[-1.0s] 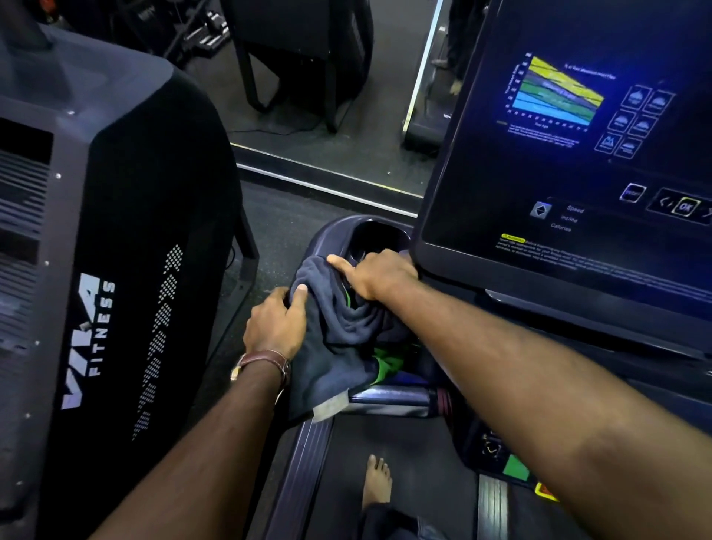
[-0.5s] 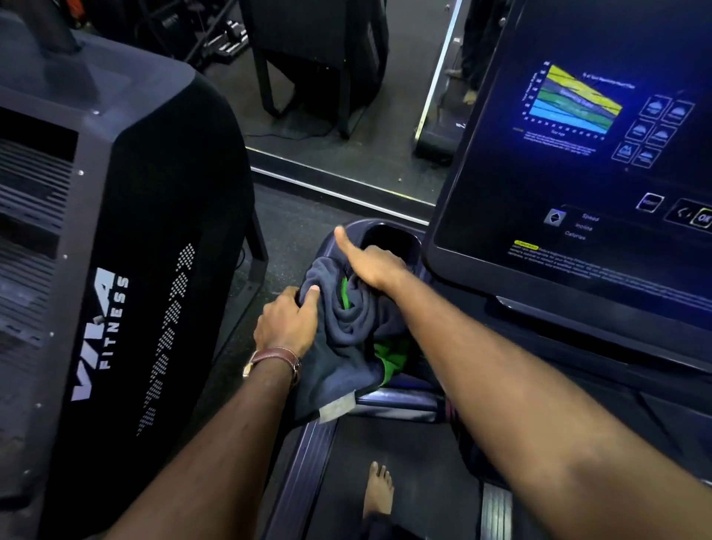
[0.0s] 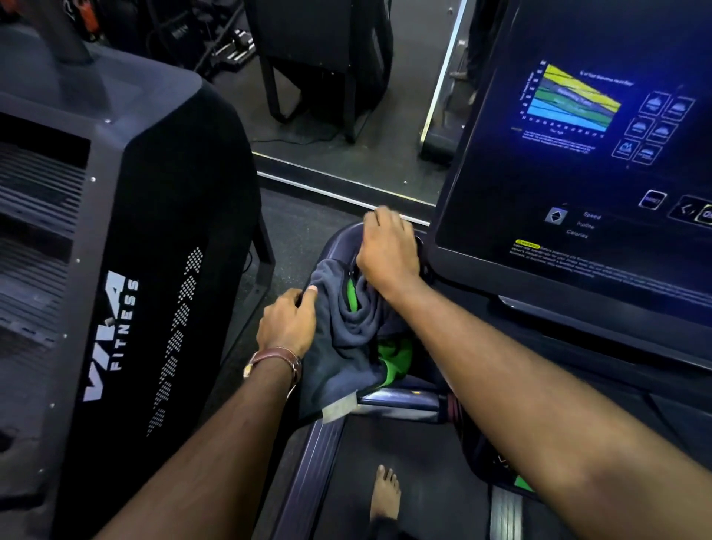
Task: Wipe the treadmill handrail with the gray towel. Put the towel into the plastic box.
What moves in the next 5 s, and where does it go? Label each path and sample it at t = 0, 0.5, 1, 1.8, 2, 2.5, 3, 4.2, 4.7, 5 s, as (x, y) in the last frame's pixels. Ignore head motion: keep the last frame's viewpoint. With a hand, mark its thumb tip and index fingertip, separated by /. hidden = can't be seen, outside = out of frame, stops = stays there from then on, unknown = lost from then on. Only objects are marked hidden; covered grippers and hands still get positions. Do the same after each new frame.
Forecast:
gray and green towel: (350, 334) (347, 330) (340, 312) (345, 320) (364, 330) (325, 343) (323, 356) outside hidden hidden
left hand: (310, 287)/(306, 297) (313, 287)/(305, 305) (308, 287)/(297, 296) (305, 306)/(299, 306) (318, 328)/(295, 305) (286, 389)/(270, 362) (244, 486)/(226, 471) outside unknown
right hand: (364, 240)/(373, 225) (331, 224)/(361, 264) (314, 238)/(370, 230) (333, 290)/(343, 260) (392, 308)/(401, 277) (280, 344)/(280, 329) (223, 413)/(249, 394) outside unknown

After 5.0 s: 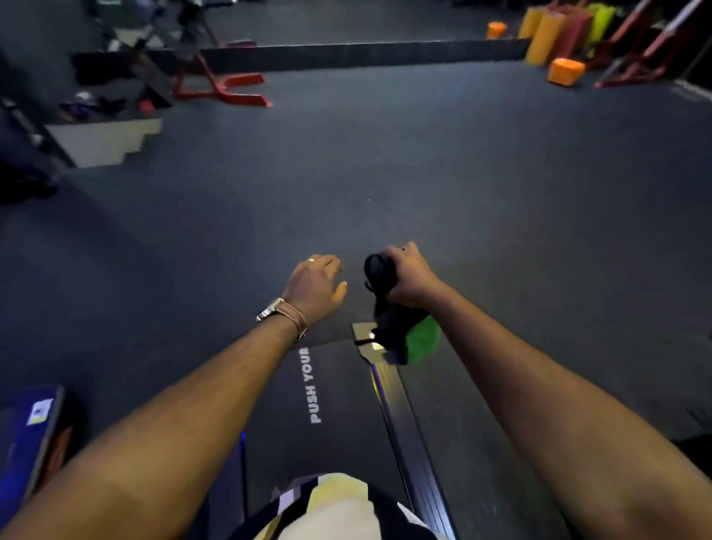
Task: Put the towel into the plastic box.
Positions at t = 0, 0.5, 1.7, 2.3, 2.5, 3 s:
gray and green towel: (398, 315) (305, 221) (38, 92) outside outside outside
left hand: (342, 285)/(336, 274) (237, 219)/(232, 216) (3, 120)/outside outside outside outside
right hand: (388, 295)/(383, 266) (303, 189)/(302, 181) (24, 74)/(11, 66) outside outside outside

